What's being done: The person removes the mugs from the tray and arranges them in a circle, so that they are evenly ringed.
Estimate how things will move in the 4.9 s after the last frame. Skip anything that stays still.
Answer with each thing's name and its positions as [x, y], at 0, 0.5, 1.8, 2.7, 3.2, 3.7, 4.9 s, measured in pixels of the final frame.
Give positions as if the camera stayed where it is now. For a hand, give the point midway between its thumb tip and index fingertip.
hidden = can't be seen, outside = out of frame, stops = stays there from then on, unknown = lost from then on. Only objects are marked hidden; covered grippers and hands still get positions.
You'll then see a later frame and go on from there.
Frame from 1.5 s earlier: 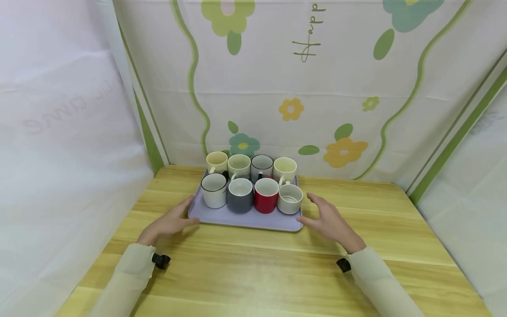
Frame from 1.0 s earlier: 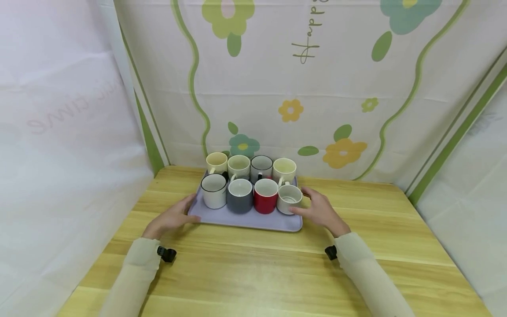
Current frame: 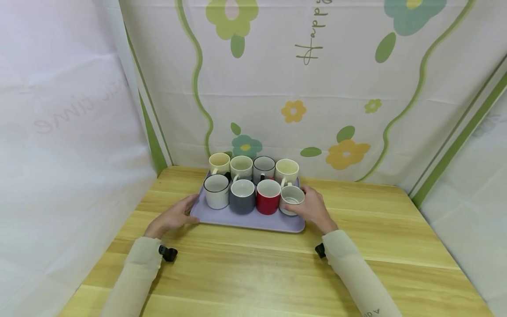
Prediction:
short off-white mug: [292, 201] [292, 201] [346, 189] stops
right hand: [290, 200] [291, 198] [348, 187] [350, 189] [351, 189] [342, 181] [269, 191]

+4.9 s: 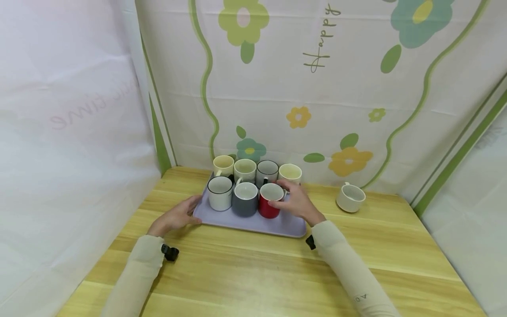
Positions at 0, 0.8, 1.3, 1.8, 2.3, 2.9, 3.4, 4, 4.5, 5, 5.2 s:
red mug: [271, 201] [271, 201] [273, 204] [283, 208] [314, 211] [356, 222] [373, 225] [376, 219] [380, 211] [377, 203] [376, 202]
right hand: [272, 194] [269, 195] [271, 197] [282, 200] [315, 203] [360, 213] [379, 217] [384, 213] [390, 207] [389, 201] [387, 199]

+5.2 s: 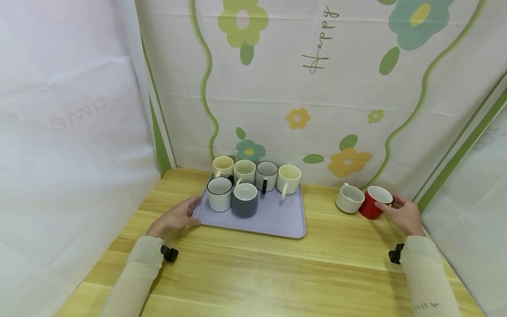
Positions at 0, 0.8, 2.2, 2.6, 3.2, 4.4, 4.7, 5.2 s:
dark gray mug: [245, 200] [245, 200] [245, 200] [245, 200] [245, 200] [251, 208] [261, 211] [299, 216]
right hand: [386, 200] [383, 188] [267, 196] [253, 197] [244, 197] [250, 205] [261, 207] [300, 211]

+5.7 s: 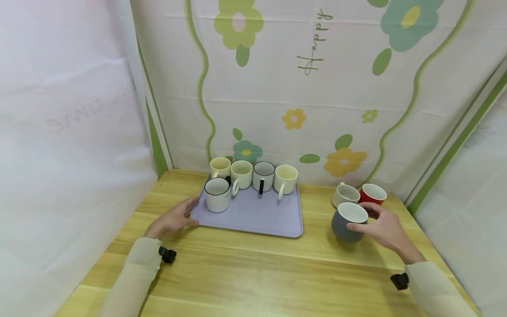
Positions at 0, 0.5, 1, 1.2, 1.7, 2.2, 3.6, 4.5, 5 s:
dark gray mug: [349, 222] [380, 224] [386, 221] [388, 221] [392, 218] stops
right hand: [354, 218] [386, 219] [395, 216] [396, 216] [402, 217] [402, 201] [233, 189] [215, 191] [215, 196]

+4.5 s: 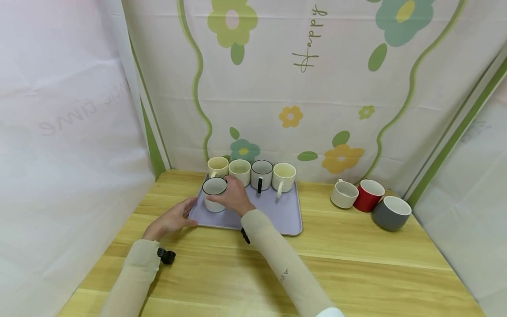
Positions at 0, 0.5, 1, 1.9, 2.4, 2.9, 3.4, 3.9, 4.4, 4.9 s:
white mug with black rim: [215, 194] [215, 199] [225, 207] [322, 217] [385, 233] [400, 240] [400, 239] [398, 237] stops
right hand: [213, 191] [212, 197] [223, 202] [326, 209] [393, 227] [412, 234] [413, 235] [412, 233] [411, 231] [411, 212]

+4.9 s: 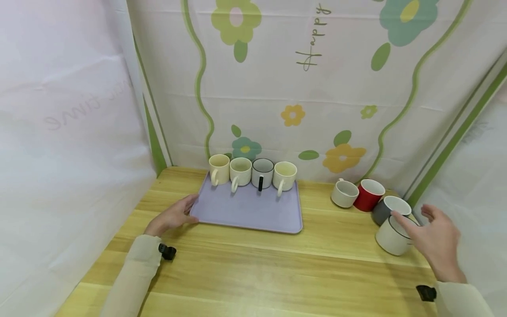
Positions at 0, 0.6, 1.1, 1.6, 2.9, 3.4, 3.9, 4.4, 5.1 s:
cream mug: [284, 175] [284, 175] [284, 175] [284, 175] [305, 196] [353, 220] [371, 236] [373, 241] [375, 242]
right hand: [411, 212] [321, 193] [284, 186] [279, 187] [317, 205] [371, 236] [391, 259] [392, 261] [387, 260]

